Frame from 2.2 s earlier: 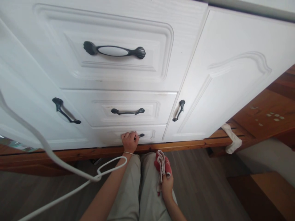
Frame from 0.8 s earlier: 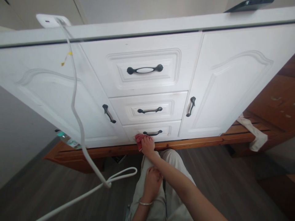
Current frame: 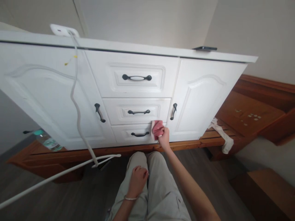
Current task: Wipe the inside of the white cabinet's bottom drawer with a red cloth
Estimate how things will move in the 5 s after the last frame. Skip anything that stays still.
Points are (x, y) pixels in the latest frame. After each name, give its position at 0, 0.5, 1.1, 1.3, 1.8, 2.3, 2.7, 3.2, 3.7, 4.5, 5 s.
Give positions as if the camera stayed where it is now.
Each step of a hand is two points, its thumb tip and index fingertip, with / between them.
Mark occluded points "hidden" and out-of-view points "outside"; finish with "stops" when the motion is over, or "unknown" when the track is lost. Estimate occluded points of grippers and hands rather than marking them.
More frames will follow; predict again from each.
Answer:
red cloth with white lettering: (157, 130) (162, 176) (160, 173) (159, 172) (160, 175) (159, 187) (157, 190) (161, 138) (132, 128) (118, 163) (135, 133)
white drawer with black handle: (140, 134) (140, 134) (140, 134) (139, 133) (138, 143) (138, 152) stops
left hand: (147, 172)/(148, 176) (146, 168)/(148, 172) (146, 133)/(145, 135) (144, 134)/(145, 135) (144, 154)/(145, 153) (144, 174)/(147, 171) (120, 189)/(123, 181) (120, 199)/(121, 198) (122, 194)/(123, 198) (120, 192)/(121, 193) (120, 192)/(122, 198)
right hand: (159, 134)/(161, 132) (166, 178)/(163, 174) (166, 170)/(161, 169) (166, 170)/(161, 169) (167, 168)/(160, 169) (168, 172)/(160, 175) (163, 191)/(159, 187) (161, 142)/(160, 132) (136, 132)/(130, 126) (124, 161)/(117, 169) (138, 135)/(133, 134)

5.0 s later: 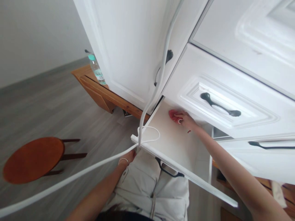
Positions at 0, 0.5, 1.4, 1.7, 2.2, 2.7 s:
red cloth with white lettering: (175, 116) (179, 127) (194, 124) (189, 140) (182, 126) (164, 110)
right hand: (178, 121)/(173, 116) (187, 133)/(177, 128) (197, 130)/(196, 125) (191, 143)/(190, 142) (189, 127)/(183, 121) (161, 107)/(160, 107)

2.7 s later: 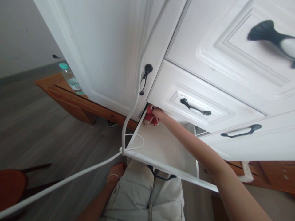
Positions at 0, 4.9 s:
red cloth with white lettering: (151, 116) (235, 162)
right hand: (147, 113)/(147, 113) (239, 168)/(235, 170)

